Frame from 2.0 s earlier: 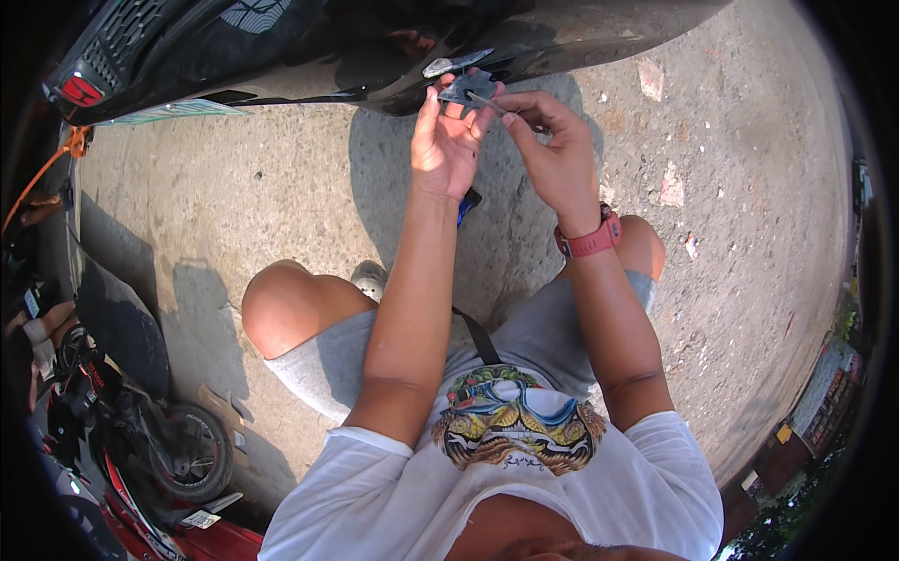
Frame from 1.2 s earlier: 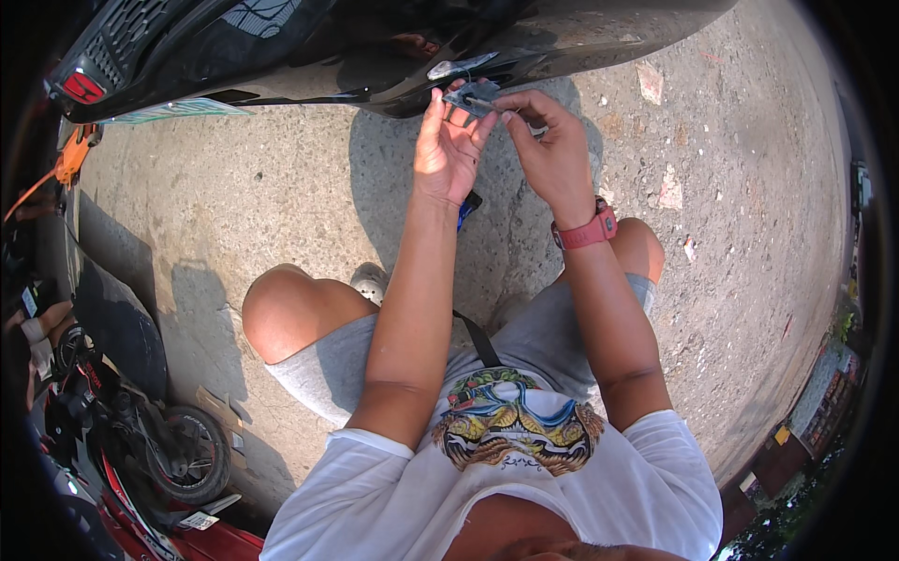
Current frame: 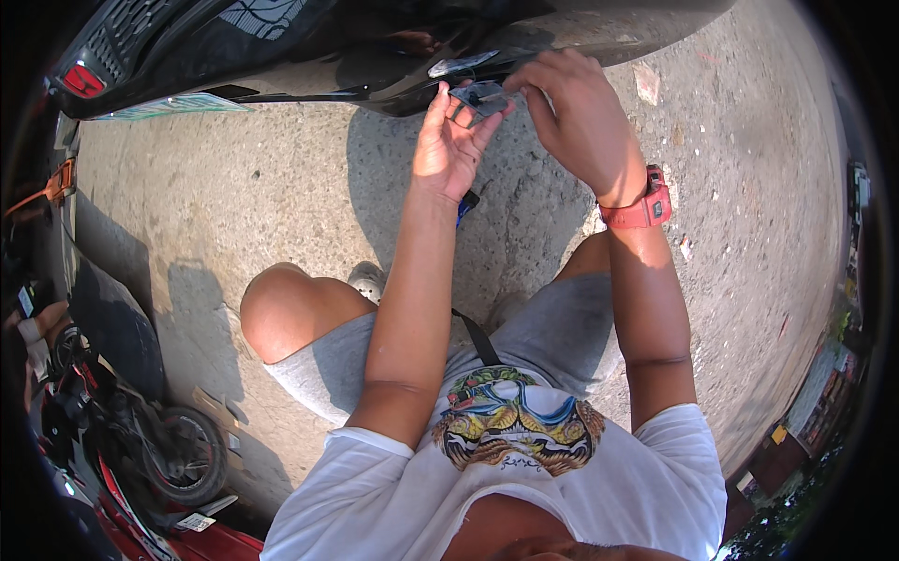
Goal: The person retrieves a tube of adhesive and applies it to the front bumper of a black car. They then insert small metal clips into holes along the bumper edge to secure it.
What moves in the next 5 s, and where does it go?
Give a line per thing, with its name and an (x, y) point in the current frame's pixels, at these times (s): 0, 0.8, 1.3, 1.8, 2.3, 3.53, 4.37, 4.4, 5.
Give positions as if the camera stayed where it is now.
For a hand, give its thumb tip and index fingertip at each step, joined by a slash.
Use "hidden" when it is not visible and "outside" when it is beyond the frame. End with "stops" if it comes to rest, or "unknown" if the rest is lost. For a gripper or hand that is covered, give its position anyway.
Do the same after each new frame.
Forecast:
small gray-backed plastic bumper cover: (480, 98) (484, 99) (486, 98) (486, 100) (480, 100) (448, 88) stops
thin applicator stick with black tip: (503, 94) (505, 96) (492, 85) (507, 88) (509, 106) (547, 137) (506, 192) stops
left hand: (438, 85)/(470, 83) (441, 84)/(474, 84) (443, 83)/(470, 86) (444, 85)/(473, 85) (436, 88)/(461, 83) (459, 225)/(430, 200) (457, 225)/(444, 193) (457, 224)/(444, 192) (468, 221)/(457, 189)
right hand: (533, 91)/(522, 85) (536, 89)/(523, 85) (521, 73)/(511, 75) (529, 81)/(521, 83) (529, 109)/(521, 100) (553, 155)/(548, 143) (525, 197)/(517, 190) (523, 196)/(516, 190) (510, 194)/(507, 194)

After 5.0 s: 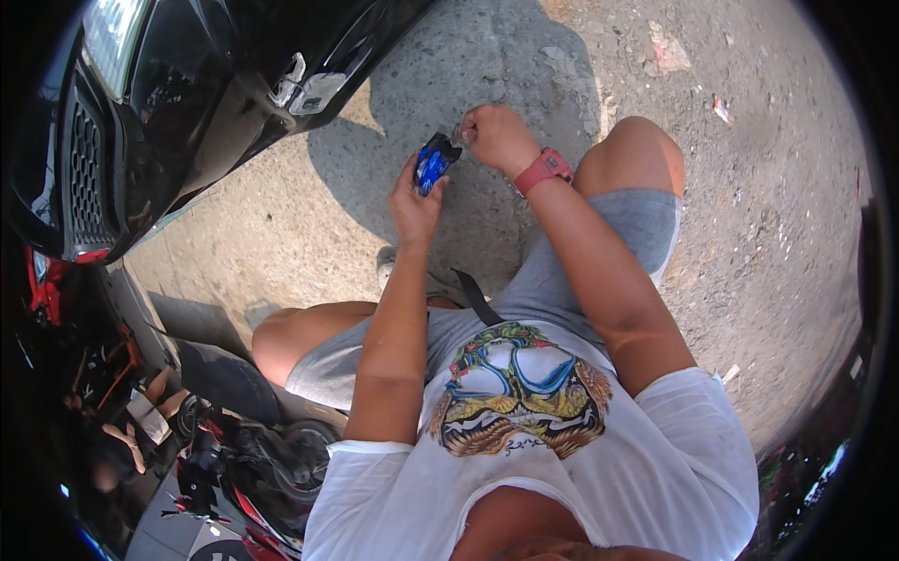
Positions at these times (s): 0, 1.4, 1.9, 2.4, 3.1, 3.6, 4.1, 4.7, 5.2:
small gray-backed plastic bumper cover: (317, 94) (317, 94) (317, 94) (317, 94) (331, 85) (332, 95) (339, 91) stops
thin applicator stick with black tip: (459, 136) (457, 131) (449, 121) (434, 96) (408, 71) (352, 62) (349, 70) (341, 67) (344, 82)
blue adhesive tube: (431, 170) (430, 168) (437, 168) (431, 199) (396, 200) stops
left hand: (445, 178)/(420, 153) (443, 175)/(416, 154) (448, 175)/(420, 154) (427, 168)/(410, 155) (310, 112)/(352, 67) (300, 119)/(339, 71) (302, 115)/(346, 71) (297, 119)/(337, 73) (296, 124)/(332, 77)
right hand: (470, 134)/(469, 134) (470, 130)/(464, 126) (465, 125)/(456, 119) (449, 102)/(441, 93) (426, 76)/(418, 66) (368, 60)/(361, 51) (373, 57)/(360, 54) (363, 62)/(357, 53) (367, 76)/(362, 67)

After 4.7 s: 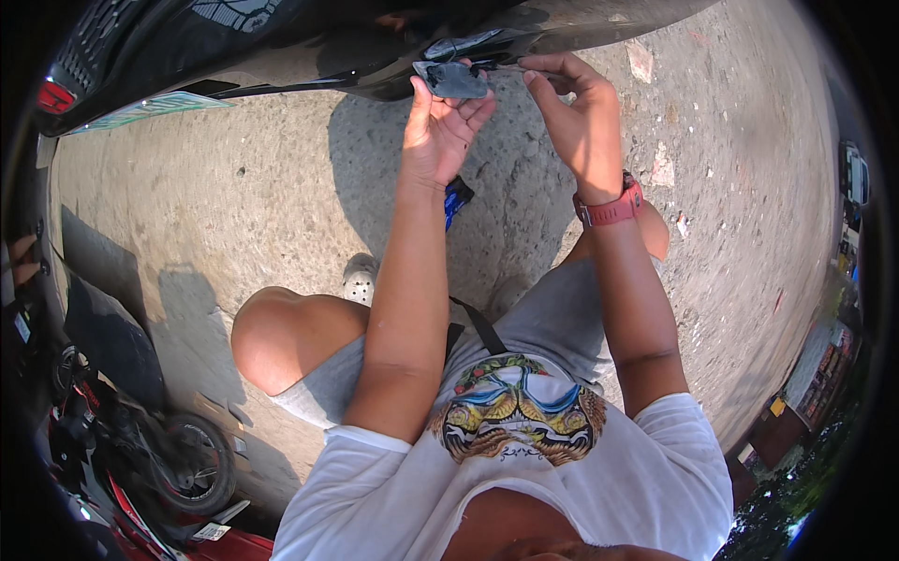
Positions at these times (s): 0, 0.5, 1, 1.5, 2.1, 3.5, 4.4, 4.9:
small gray-backed plastic bumper cover: (451, 80) (441, 85) (439, 83) (429, 85) (421, 85) (398, 67) stops
thin applicator stick with black tip: (504, 67) (501, 82) (497, 85) (504, 86) (506, 92) (473, 192) (461, 195) (462, 190)
blue adhesive tube: (454, 206) (454, 206) (454, 206) (454, 206) (454, 206) (427, 220) stops
left hand: (407, 80)/(461, 64) (398, 83)/(454, 64) (398, 83)/(448, 60) (394, 85)/(442, 60) (391, 86)/(437, 61) (437, 221)/(422, 196) (445, 228)/(433, 199) (440, 224)/(426, 195)
right hand: (532, 79)/(527, 67) (528, 93)/(524, 81) (521, 103)/(516, 96) (526, 99)/(522, 88) (527, 108)/(525, 94) (489, 192)/(489, 190) (466, 198)/(463, 197) (468, 195)/(463, 193)

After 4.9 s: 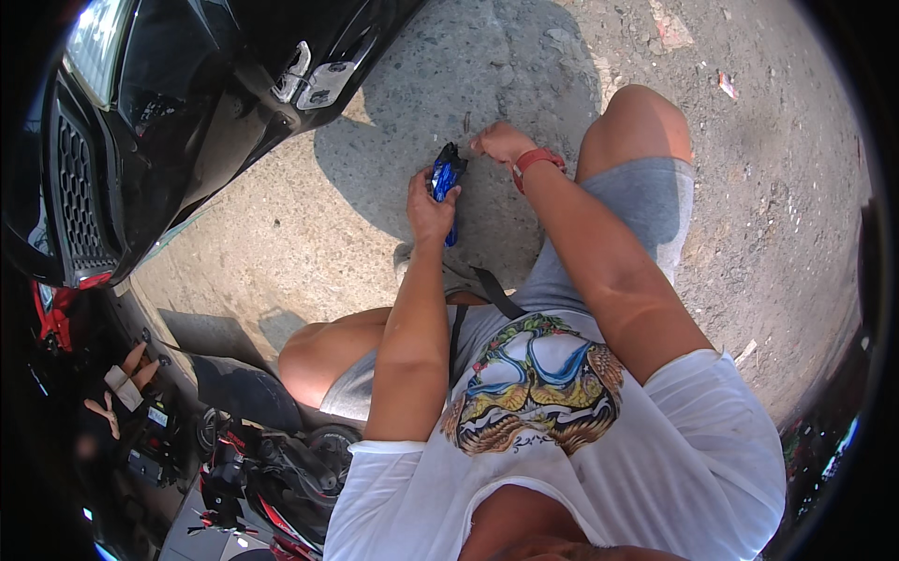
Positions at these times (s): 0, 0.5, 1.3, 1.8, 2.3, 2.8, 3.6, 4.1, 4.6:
small gray-backed plastic bumper cover: (326, 86) (326, 86) (338, 83) (345, 90) (351, 85) (354, 81) stops
thin applicator stick with black tip: (468, 146) (463, 129) (455, 73) (362, 74) (356, 68) (358, 84) (364, 84) (362, 64) (370, 72)
blue adhesive tube: (445, 189) (445, 187) (414, 200) stops
left hand: (456, 189)/(431, 169) (455, 187)/(429, 167) (353, 92)/(329, 101) (346, 110)/(349, 101) (355, 100)/(353, 96) (363, 92)/(359, 86) stops
right hand: (474, 148)/(472, 148) (470, 133)/(469, 134) (469, 83)/(459, 77) (383, 71)/(368, 63) (385, 66)/(374, 60) (386, 98)/(371, 84) (388, 93)/(376, 83) (389, 68)/(376, 60) (402, 80)/(388, 70)

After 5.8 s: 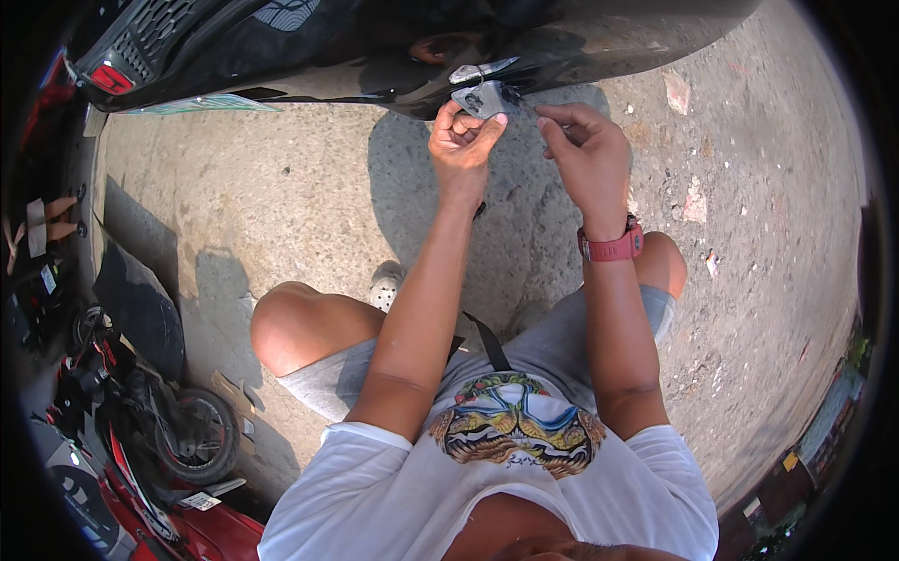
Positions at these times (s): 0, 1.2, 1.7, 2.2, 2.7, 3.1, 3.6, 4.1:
thin applicator stick with black tip: (527, 107) (521, 115) (514, 187) (495, 201) (492, 201) (490, 201) (494, 199) (504, 175)
blue adhesive tube: (480, 209) (480, 209) (455, 237) (454, 232) (455, 233) (459, 228) (458, 230) (446, 227)
left hand: (501, 118)/(474, 96) (503, 125)/(478, 94) (467, 219)/(439, 199) (462, 242)/(446, 218) (464, 244)/(446, 219) (464, 244)/(449, 216) (467, 239)/(448, 215) (456, 231)/(435, 210)
right hand: (546, 123)/(542, 112) (545, 123)/(538, 111) (521, 196)/(518, 188) (502, 201)/(498, 198) (501, 200)/(498, 200) (492, 203)/(492, 204) (497, 199)/(494, 201) (512, 182)/(509, 178)

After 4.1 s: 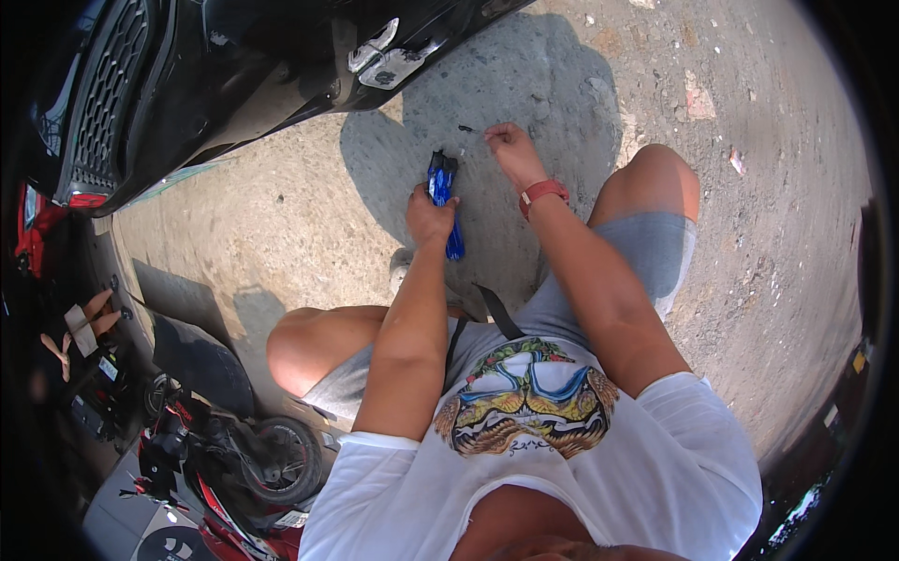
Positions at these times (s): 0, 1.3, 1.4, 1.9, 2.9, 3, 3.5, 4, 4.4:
small gray-backed plastic bumper cover: (392, 69) (405, 72) (406, 72) (405, 73) (410, 68) (412, 62) (389, 59) (378, 47) (376, 41)
thin applicator stick with black tip: (475, 130) (390, 73) (390, 72) (402, 85) (515, 57) (530, 91) (546, 123) stops
blue adhesive tube: (444, 199) (452, 247) stops
left hand: (453, 200)/(426, 186) (429, 86)/(379, 70) (429, 86)/(378, 70) (432, 85)/(385, 68) (421, 79)/(389, 73) (417, 72)/(390, 68) (384, 68)/(385, 70) (363, 62)/(387, 58) (364, 54)/(386, 51)
right hand: (488, 134)/(486, 131) (427, 68)/(420, 61) (427, 68)/(419, 61) (440, 79)/(427, 71) (537, 79)/(534, 66) (543, 107)/(546, 96) (415, 58)/(427, 47) (391, 48)/(397, 46) (387, 43)/(391, 46)

